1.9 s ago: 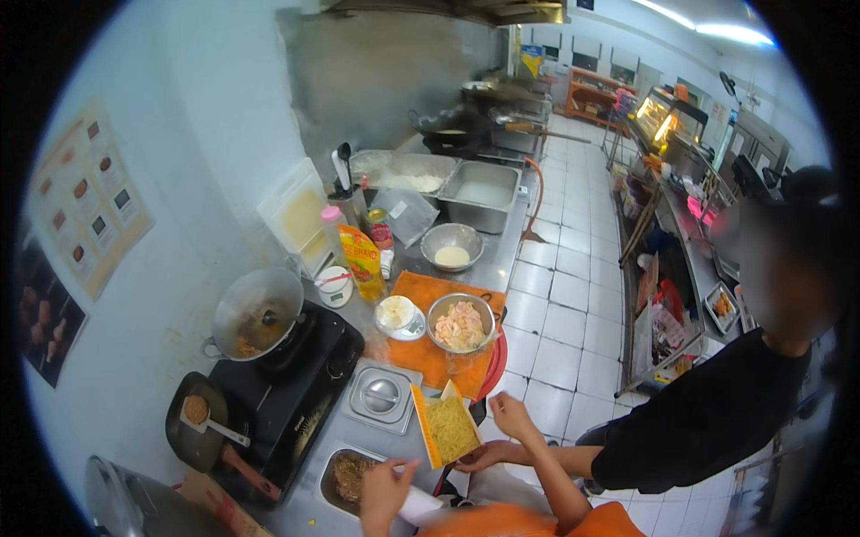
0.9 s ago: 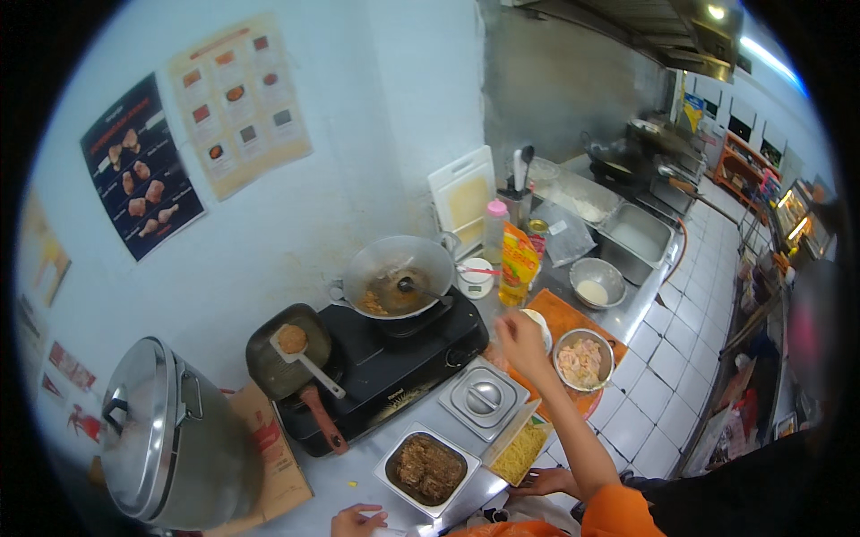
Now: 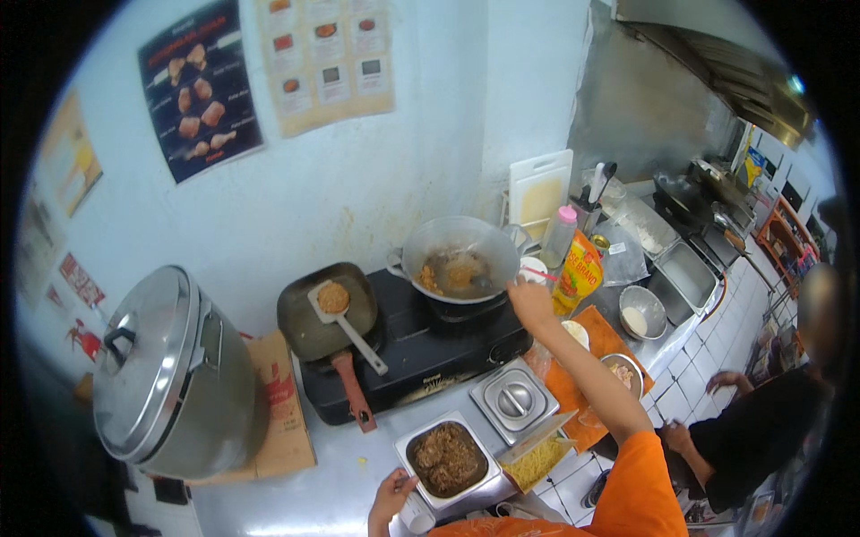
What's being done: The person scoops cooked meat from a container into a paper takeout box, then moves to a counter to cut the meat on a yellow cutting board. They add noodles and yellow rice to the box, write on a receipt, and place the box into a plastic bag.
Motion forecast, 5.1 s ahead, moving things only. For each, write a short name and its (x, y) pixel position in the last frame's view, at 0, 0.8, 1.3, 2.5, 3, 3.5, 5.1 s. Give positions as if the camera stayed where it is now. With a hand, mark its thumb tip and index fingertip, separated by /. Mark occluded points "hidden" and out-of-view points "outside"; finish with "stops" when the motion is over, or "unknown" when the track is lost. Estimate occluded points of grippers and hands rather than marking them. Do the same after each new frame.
white paper receipt: (417, 516) (413, 517) (417, 514) (415, 498) hidden hidden hidden
black serving spoon: (484, 283) (460, 450) (447, 472) (464, 434) (488, 280) (474, 256) (449, 285)
square steel container of meat: (447, 459) (444, 457) (448, 454) (435, 430) stops
left hand: (417, 479)/(411, 479) (419, 484)/(409, 463) (419, 479)/(410, 455) (410, 462)/(397, 443) (409, 462)/(396, 441) (412, 465)/(402, 442) (408, 467)/(401, 447)
right hand: (516, 293)/(514, 288) (474, 463)/(476, 463) (471, 476)/(462, 471) (484, 433)/(473, 431) (510, 284)/(500, 280) (496, 257)/(496, 258) (471, 274)/(468, 270)

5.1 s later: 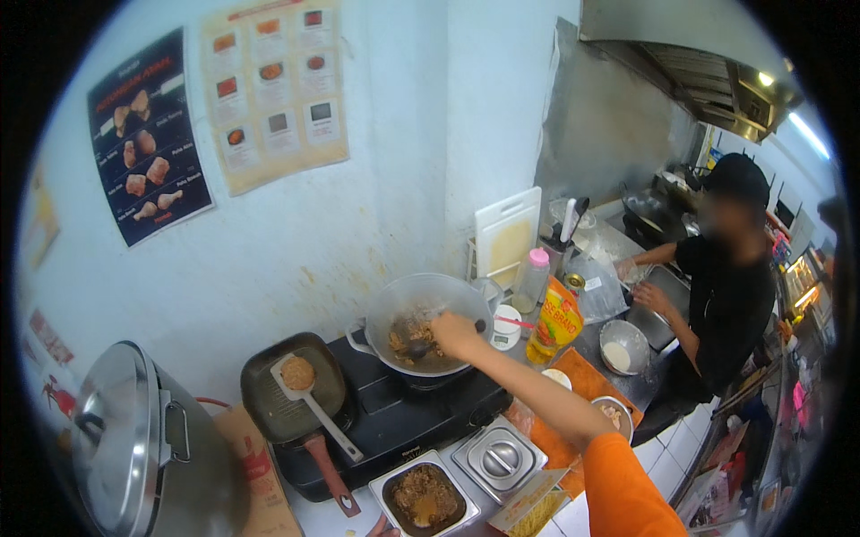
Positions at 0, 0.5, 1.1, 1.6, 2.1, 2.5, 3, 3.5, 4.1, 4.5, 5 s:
black serving spoon: (419, 348) (431, 327) (437, 488) (430, 515) (446, 503) (435, 466) (431, 326) (442, 332) (441, 327) (440, 382) (439, 511)
right hand: (441, 335)/(438, 331) (455, 323)/(451, 317) (459, 482)/(456, 479) (446, 505)/(440, 504) (463, 490)/(453, 492) (477, 450)/(465, 452) (462, 326)/(459, 324) (453, 319)/(452, 312) (451, 309)/(451, 308) (487, 375)/(474, 373) (381, 453)/(393, 443)

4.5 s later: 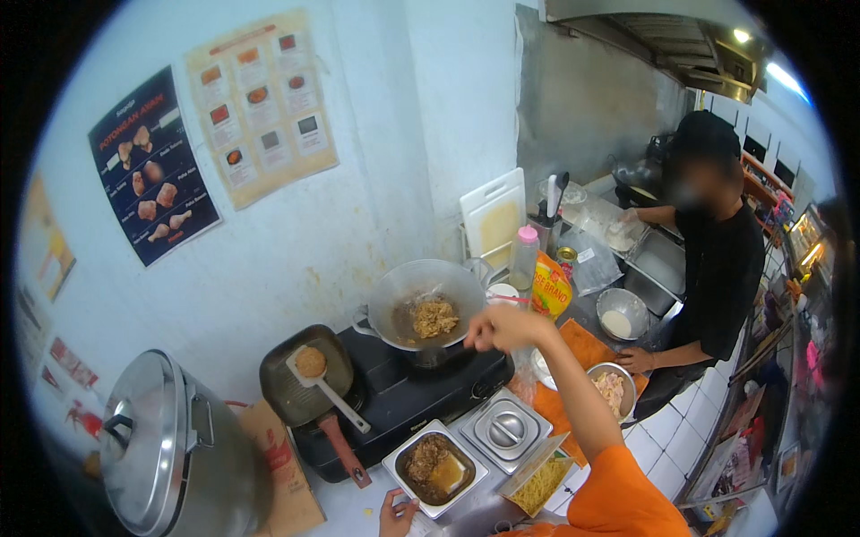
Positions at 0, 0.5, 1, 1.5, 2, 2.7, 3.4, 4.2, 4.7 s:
white paper receipt: (422, 526) (429, 532) (431, 530) outside outside (411, 519) outside (489, 511) (489, 512)
black serving spoon: (437, 356) (449, 484) stops
grey slotted spatula: (329, 392) (329, 392) (327, 387) (330, 372) (345, 391) (329, 409) (328, 402) (603, 486) (601, 482)
round brown meat patty: (310, 361) (310, 361) (311, 365) (303, 345) (314, 373) (293, 398) (296, 385) (581, 456) (542, 466)
left hand: (416, 502)/(404, 492) (419, 503)/(408, 492) (420, 500)/(411, 491) (417, 515)/(428, 516) (417, 524)/(429, 526) (379, 482)/(385, 471) (390, 506)/(398, 500) (488, 473)/(479, 478) (488, 474)/(480, 478)
right hand: (480, 346)/(469, 345) (389, 427)/(400, 418) (342, 397)/(352, 413) (359, 383)/(372, 400) (385, 398)/(400, 410) (377, 420)/(394, 429) (375, 413)/(390, 428) (636, 525)/outside (623, 522)/(617, 534)

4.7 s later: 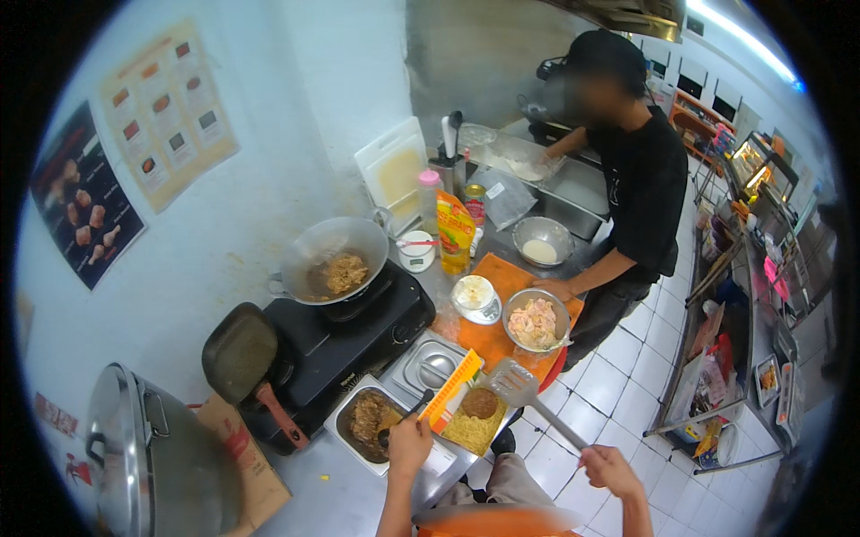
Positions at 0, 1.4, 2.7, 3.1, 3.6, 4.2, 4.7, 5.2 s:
orange paper takeout box of noodles: (466, 409) (401, 420) (431, 430) (473, 417) (502, 413) (650, 454) hidden hidden
white paper receipt: (438, 459) (460, 472) (482, 482) (471, 505) (464, 461) hidden hidden hidden
grey slotted spatula: (544, 411) (272, 358) (272, 358) (272, 358) (272, 358) hidden hidden hidden
round brown meat patty: (480, 403) (482, 405) hidden (481, 402) (451, 389) (537, 436) (741, 445) hidden
square steel lid: (431, 367) (431, 367) (371, 421) (369, 424) (346, 415) hidden hidden hidden
left hand: (427, 419)/(422, 425) (451, 430)/(447, 423) (476, 448)/(466, 434) (476, 464)/(463, 448) (443, 433)/(424, 422) (552, 455)/(545, 441) (725, 437)/(724, 429) (776, 478)/(775, 471)
right hand: (583, 451)/(581, 466) (408, 355)/(406, 350) (367, 422)/(350, 400) (365, 429)/(356, 414) (586, 471)/(591, 459) (676, 489)/(678, 484) (753, 456)/(748, 446) unknown

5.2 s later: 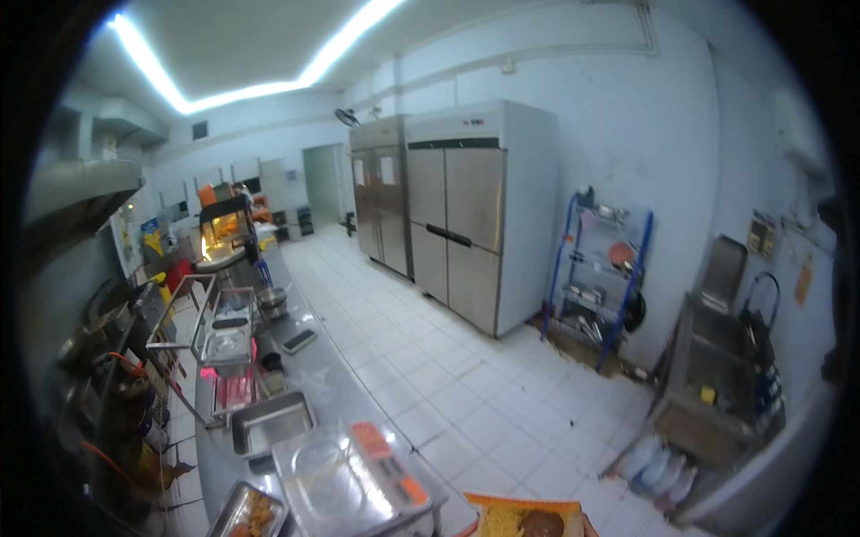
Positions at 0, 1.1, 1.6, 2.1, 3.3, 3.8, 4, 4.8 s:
orange paper takeout box of noodles: (528, 520) (471, 293) (399, 256) (357, 246) (271, 238) (265, 266) (264, 275) (269, 239)
white paper receipt: hidden (405, 273) (362, 239) (322, 223) (245, 201) stops
round brown meat patty: (542, 524) (484, 294) (409, 256) (365, 246) hidden hidden hidden (271, 244)
left hand: outside/(468, 515) (397, 272)/(391, 268) (364, 242)/(353, 236) (327, 227)/(317, 221) (241, 197)/(238, 193) stops
right hand: outside/(567, 505) (497, 284)/(483, 287) (420, 249)/(408, 254) (373, 241)/(364, 245) (270, 239)/(265, 246) (261, 264)/(258, 269) (265, 273)/(263, 277) (244, 198)/(241, 195)

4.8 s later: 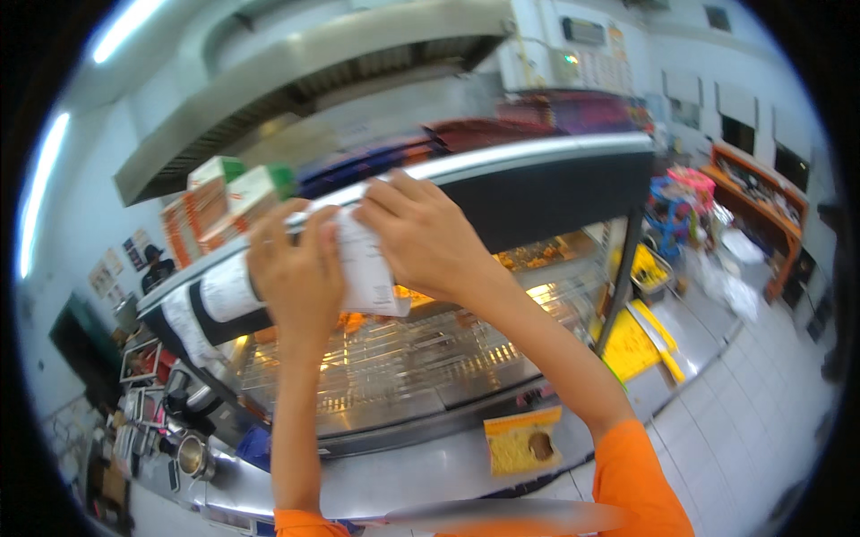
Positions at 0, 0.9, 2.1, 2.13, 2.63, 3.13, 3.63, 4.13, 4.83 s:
orange paper takeout box of noodles: (524, 443) (524, 443) (693, 341) (693, 341) (701, 320) stops
white paper receipt: (363, 266) (390, 423) (664, 391) (665, 392) (645, 406) (639, 368) (665, 359) (670, 319) (695, 360)
round brown meat patty: (540, 444) (540, 444) (705, 343) (704, 342) (705, 325) stops
clear plastic glove: hidden hidden hidden hidden (578, 312) (622, 333) (654, 315) (687, 308) (707, 341)
left hand: (324, 228)/(316, 211) (375, 419)/(375, 423) (672, 367)/(669, 382) (674, 365)/(670, 379) (632, 382)/(634, 387) (623, 337)/(615, 344) (662, 333)/(655, 335) (690, 318)/(688, 320) (715, 369)/(712, 367)
right hand: (381, 238)/(367, 214) (547, 320)/(553, 287) (717, 353)/(715, 352) (716, 351)/(713, 349) (595, 323)/(595, 314) (631, 327)/(626, 324) (667, 306)/(654, 307) (679, 320)/(677, 310) (722, 338)/(703, 335)

